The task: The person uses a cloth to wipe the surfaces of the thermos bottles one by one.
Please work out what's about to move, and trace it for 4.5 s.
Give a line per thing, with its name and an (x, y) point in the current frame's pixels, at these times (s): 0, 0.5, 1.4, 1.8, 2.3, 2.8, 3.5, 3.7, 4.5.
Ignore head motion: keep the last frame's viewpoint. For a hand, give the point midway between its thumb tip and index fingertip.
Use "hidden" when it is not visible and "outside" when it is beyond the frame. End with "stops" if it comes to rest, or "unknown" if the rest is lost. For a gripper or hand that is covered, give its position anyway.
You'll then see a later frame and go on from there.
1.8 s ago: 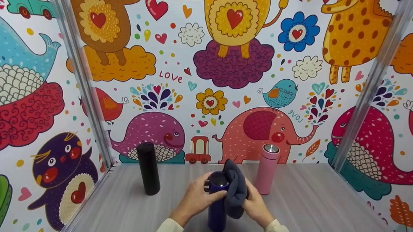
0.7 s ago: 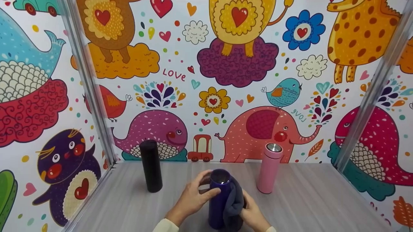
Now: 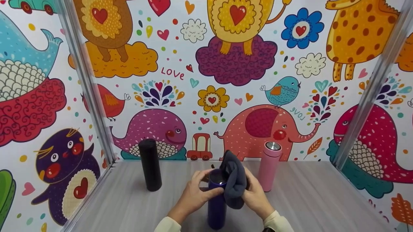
dark gray cloth: (234, 180) (235, 192) (236, 187) (237, 185) (235, 196) (233, 209) (234, 191) (234, 187) (231, 208)
left hand: (219, 181) (217, 182) (220, 184) (219, 185) (219, 186) (216, 185) (218, 187) stops
right hand: (230, 177) (231, 189) unknown

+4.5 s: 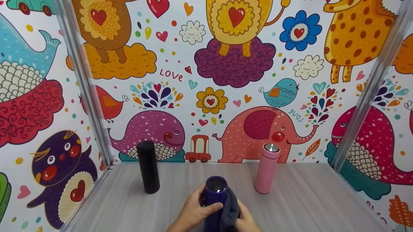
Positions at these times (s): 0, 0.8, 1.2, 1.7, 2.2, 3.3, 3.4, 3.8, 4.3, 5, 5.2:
blue thermos bottle: (214, 207) (214, 207) (213, 208) (212, 220) (213, 214) (213, 213) (213, 211) (207, 197) (200, 187) (200, 183) (198, 180)
dark gray cloth: (230, 210) (229, 199) (229, 193) (216, 193) (220, 192) (219, 193) (222, 194) (247, 185) (249, 186) (245, 193) (243, 196)
left hand: (216, 193) (216, 194) (216, 194) (216, 196) (216, 194) (217, 194) (216, 195) (198, 186) (176, 187) (177, 186) (174, 183)

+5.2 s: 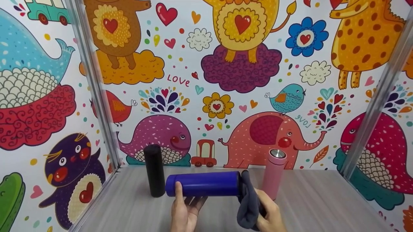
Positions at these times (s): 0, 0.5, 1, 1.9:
blue thermos bottle: (203, 184) (204, 188) (210, 191) (211, 188)
dark gray cloth: (248, 202) (244, 204) (254, 201) (257, 208)
right hand: (245, 200) (245, 200) (248, 196) (253, 205)

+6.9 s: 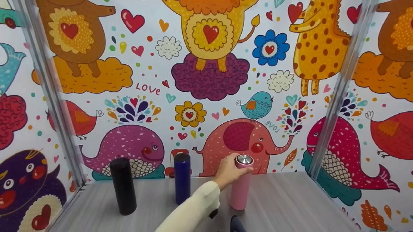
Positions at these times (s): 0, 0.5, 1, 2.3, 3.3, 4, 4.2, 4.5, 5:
pink thermos bottle: (241, 184) (217, 203) (208, 214) (208, 215) (207, 215) (205, 216) (204, 216) stops
dark gray cloth: hidden hidden (242, 211) (224, 217) (224, 206) (222, 197) (222, 202) (221, 214) (218, 221)
left hand: (247, 166) (224, 183) (213, 196) (212, 196) (207, 196) (210, 197) (209, 196) (206, 197) (205, 197)

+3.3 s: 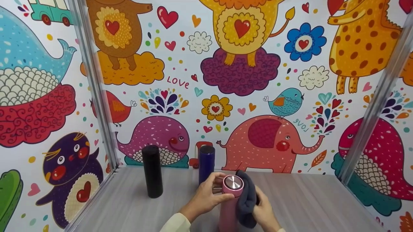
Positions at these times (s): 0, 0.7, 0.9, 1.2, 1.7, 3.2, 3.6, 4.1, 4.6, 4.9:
dark gray cloth: (247, 199) (246, 191) (245, 196) (243, 207) (240, 214) (241, 209) (240, 214) (243, 198) (242, 189) (242, 200)
right hand: (243, 193) (241, 186) (241, 190) (239, 200) (235, 208) (236, 203) (236, 207) (238, 192) (238, 186) (236, 195)

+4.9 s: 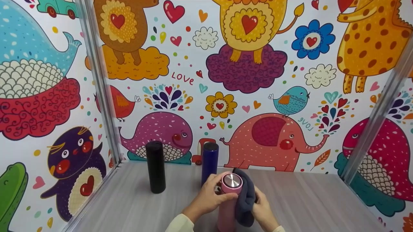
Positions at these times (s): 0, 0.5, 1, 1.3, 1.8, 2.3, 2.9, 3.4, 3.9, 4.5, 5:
pink thermos bottle: (228, 204) (227, 205) (227, 205) (228, 206) (226, 207) (226, 206) (226, 206) (225, 207) (224, 216) (225, 211) (224, 215)
dark gray cloth: (245, 198) (241, 212) (243, 209) (245, 191) (244, 192) (244, 196) (244, 200) (240, 193) (226, 193) (238, 194) (226, 192)
left hand: (233, 186) (228, 185) (231, 185) (229, 186) (230, 188) (229, 188) stops
right hand: (240, 193) (238, 208) (238, 200) (240, 187) (238, 187) unknown

